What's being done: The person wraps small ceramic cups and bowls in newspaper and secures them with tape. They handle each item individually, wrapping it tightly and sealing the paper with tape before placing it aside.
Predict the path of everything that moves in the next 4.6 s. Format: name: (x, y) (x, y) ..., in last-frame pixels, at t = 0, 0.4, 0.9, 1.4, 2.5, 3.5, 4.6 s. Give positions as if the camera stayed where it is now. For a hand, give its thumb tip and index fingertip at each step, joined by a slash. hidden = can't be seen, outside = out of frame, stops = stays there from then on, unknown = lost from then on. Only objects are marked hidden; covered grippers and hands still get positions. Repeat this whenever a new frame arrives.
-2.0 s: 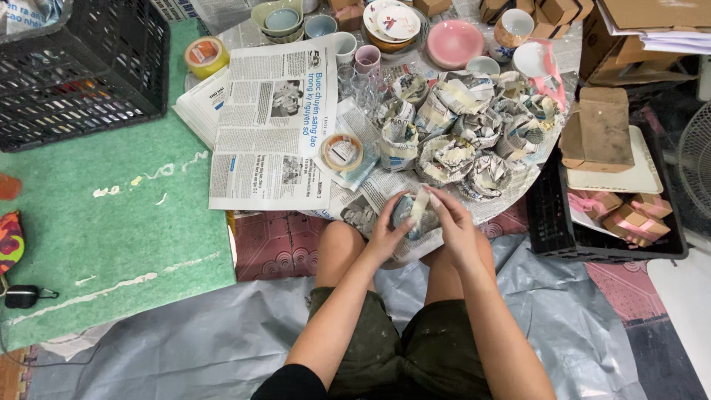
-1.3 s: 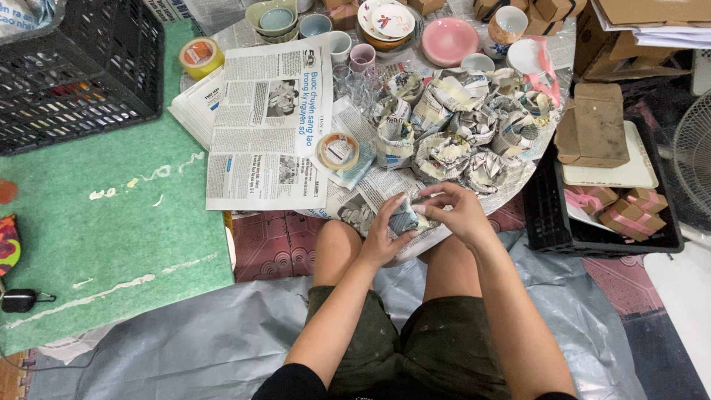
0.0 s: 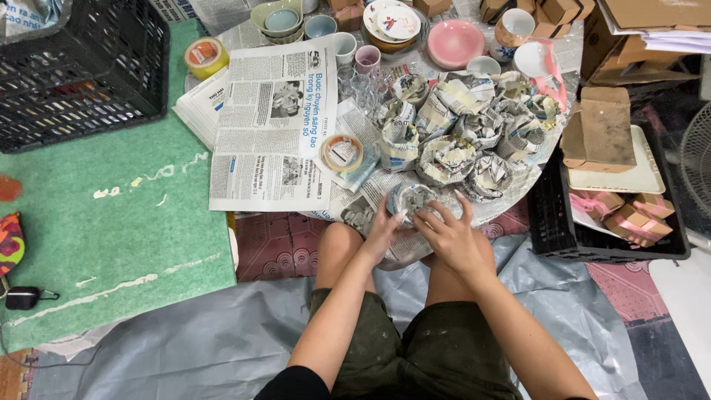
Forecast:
cream masking tape roll: (341, 153) (341, 153) (341, 153) (341, 153) (338, 161) (334, 176) (363, 159)
blue-printed newspaper scrap: (355, 168) (355, 168) (355, 168) (355, 168) (361, 157) (343, 126) (324, 126)
left hand: (401, 214)/(394, 191) (389, 204)/(389, 191) (385, 203)/(380, 182) (402, 209)/(388, 187) (350, 173)/(339, 161) (330, 181)/(326, 166) (374, 168)/(361, 142)
right hand: (426, 231)/(417, 217) (426, 215)/(436, 193) (411, 214)/(411, 208) (423, 199)/(429, 197) (442, 206)/(446, 196) (390, 148)/(402, 133) (422, 215)/(415, 230)

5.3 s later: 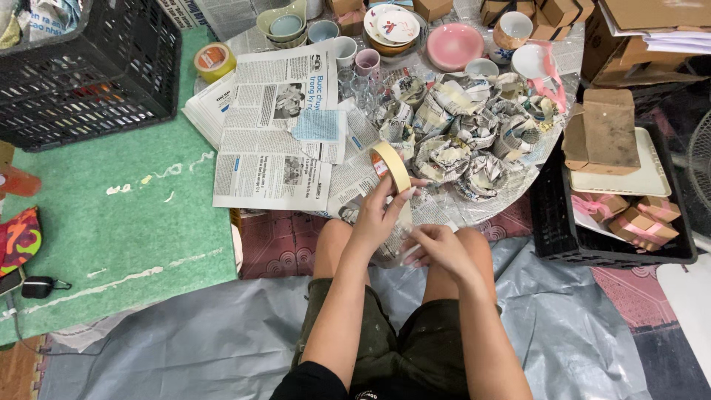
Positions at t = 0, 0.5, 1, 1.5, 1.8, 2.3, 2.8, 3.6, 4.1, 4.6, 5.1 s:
newspaper-wrapped cup: (408, 189) (408, 189) (408, 189) (408, 189) (408, 189) (403, 198) (403, 203) (406, 202) (407, 207) (407, 209) (414, 203)
cream masking tape roll: (390, 168) (395, 165) (375, 172) (331, 140) (348, 154) stops
strip of masking tape: hidden hidden hidden (431, 214) (447, 190) (423, 206) (406, 188) (406, 185) hidden hidden hidden
left hand: (408, 187)/(401, 152) (411, 191)/(406, 156) (400, 190)/(370, 151) (347, 159)/(341, 143) (384, 192)/(378, 186) (390, 188)/(386, 188) (397, 193)/(396, 188) (402, 201)/(394, 189) (393, 208)/(397, 176) (400, 198)/(398, 192) (405, 202)/(403, 178)
right hand: (411, 228)/(406, 235) (412, 209)/(411, 182) (405, 205)/(406, 198) (433, 221)/(436, 207) (447, 200)/(451, 187) (427, 207)/(429, 193) (412, 195)/(411, 176) (414, 190)/(411, 176) (410, 186)/(412, 187) (428, 196)/(420, 197) (424, 214)/(432, 192)

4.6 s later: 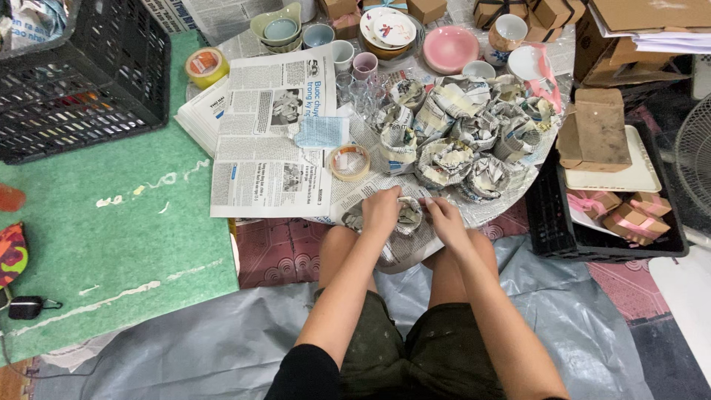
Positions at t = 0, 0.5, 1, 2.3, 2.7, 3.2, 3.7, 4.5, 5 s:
left hand: (400, 204)/(399, 197) (406, 208)/(403, 184) (400, 204)/(401, 200) (407, 216)/(404, 196) (404, 215)/(395, 192) (406, 223)/(402, 191) (415, 231)/(404, 194) (403, 211)/(395, 196) (384, 197)/(389, 199)
right hand: (428, 201)/(420, 202) (426, 219)/(433, 198) (419, 224)/(433, 192) (439, 211)/(410, 218) (424, 220)/(429, 201) (428, 222)/(438, 201) (433, 222)/(433, 203) (418, 220)/(420, 211) (398, 236)/(422, 182)

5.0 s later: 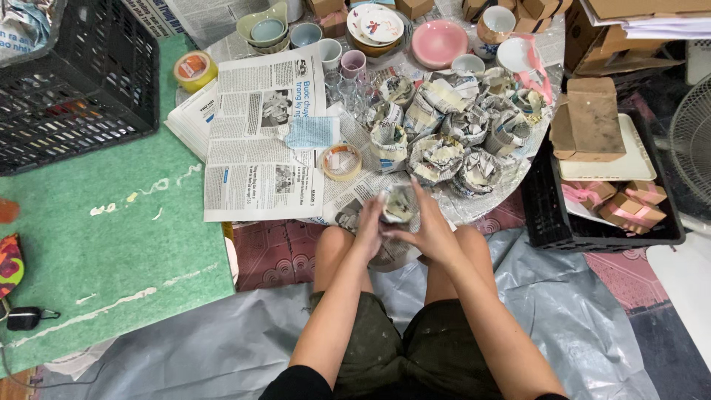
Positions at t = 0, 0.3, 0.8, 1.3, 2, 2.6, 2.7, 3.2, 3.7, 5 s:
newspaper-wrapped cup: (399, 207) (400, 212) (425, 107) (399, 65) (400, 74) (394, 78) (402, 75) stops
blue-printed newspaper scrap: (313, 132) (313, 132) (313, 132) (313, 132) (290, 130) (299, 113) (300, 110) (312, 87) (312, 87) (306, 127)
ceramic cup with white interior: (329, 53) (329, 53) (329, 53) (329, 53) (329, 53) (326, 55) (326, 54) (310, 13) (384, 113) (410, 189)
left hand: (378, 196)/(384, 197) (375, 199)/(395, 204) (362, 163)/(364, 158) (361, 140)/(358, 130) (326, 117)/(313, 112) (316, 70)/(325, 66) (318, 70)/(324, 69) (311, 44)/(315, 35) (373, 141)/(381, 131) (305, 145)/(292, 148)
right hand: (393, 234)/(414, 179) (394, 233)/(405, 185) (419, 133)/(430, 85) (394, 83)/(408, 44) (393, 92)/(408, 58) (386, 80)/(403, 59) (389, 66)/(401, 50) (419, 37)/(423, 15) (373, 137)/(396, 87) (395, 208)/(417, 172)

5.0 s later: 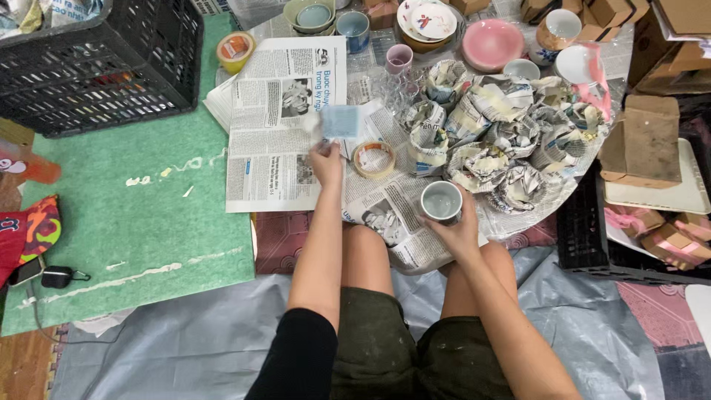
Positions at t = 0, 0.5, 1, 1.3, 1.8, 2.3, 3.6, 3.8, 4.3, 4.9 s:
blue-printed newspaper scrap: (339, 123) (355, 114) (379, 198) (377, 195) (375, 163) (376, 186) (370, 134) stops
ceramic cup with white interior: (441, 202) (442, 202) (447, 202) (448, 203) (447, 206) (456, 209) (437, 205) (439, 206) (418, 186) (392, 167)
newspaper sheet with blue headline: (284, 123) (284, 123) (284, 123) (284, 123) (284, 123) (284, 123) (284, 123) (284, 123) (283, 124) (296, 133)
left hand: (336, 142)/(323, 143) (339, 127)/(339, 137) (364, 184)/(360, 183) (366, 177)/(362, 179) (358, 158)/(363, 141) (350, 177)/(346, 164) (353, 143)/(340, 130) (341, 169)/(317, 149) (314, 150)/(315, 155) (329, 163)/(327, 161)
right hand: (422, 219)/(450, 185) (422, 219)/(452, 184) (425, 217)/(457, 185) (425, 219)/(457, 186) (425, 220)/(456, 188) (430, 218)/(469, 192) (418, 220)/(453, 188) (419, 221)/(453, 189) (405, 205)/(436, 173) (381, 188)/(411, 159)

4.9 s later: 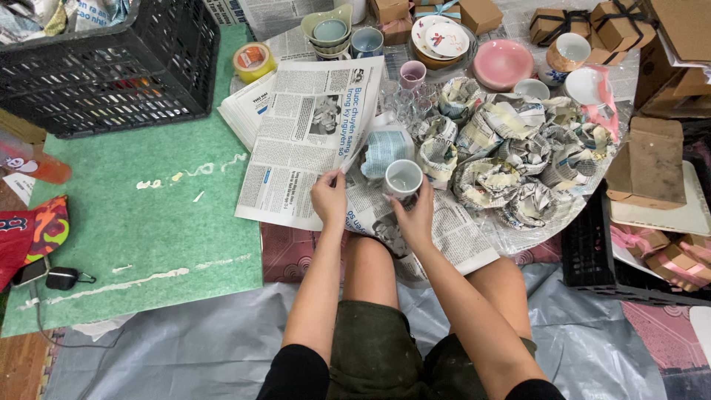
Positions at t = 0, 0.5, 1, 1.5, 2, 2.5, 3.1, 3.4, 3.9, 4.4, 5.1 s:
cream masking tape roll: hidden hidden (368, 159) (380, 127) (385, 152) (385, 152) (385, 152) (385, 152) hidden hidden hidden
ceramic cup with white interior: (403, 179) (416, 184) (414, 188) (407, 188) (399, 184) (390, 184) (383, 183) (383, 183) hidden hidden hidden
newspaper sheet with blue headline: (311, 142) (301, 145) (301, 145) (301, 145) (301, 145) (297, 147) (292, 113) (274, 126) (157, 168) (301, 169) (313, 216)
left hand: (340, 172)/(338, 170) (376, 189)/(378, 173) (367, 179)/(388, 154) (380, 157)/(383, 143) (355, 174)/(344, 151) (324, 168)/(323, 171) (283, 164)/(284, 160) (272, 178)/(276, 177) outside (299, 268)/(290, 271) (245, 259)/(226, 269)
right hand: (391, 199)/(422, 172) (401, 204)/(432, 177) (402, 207)/(431, 179) (397, 207)/(424, 176) (392, 205)/(418, 174) (379, 204)/(411, 173) (358, 196)/(381, 163) (306, 193)/(305, 174) (380, 85)/(383, 92) (463, 162)/(463, 160) (474, 236)/(477, 234)

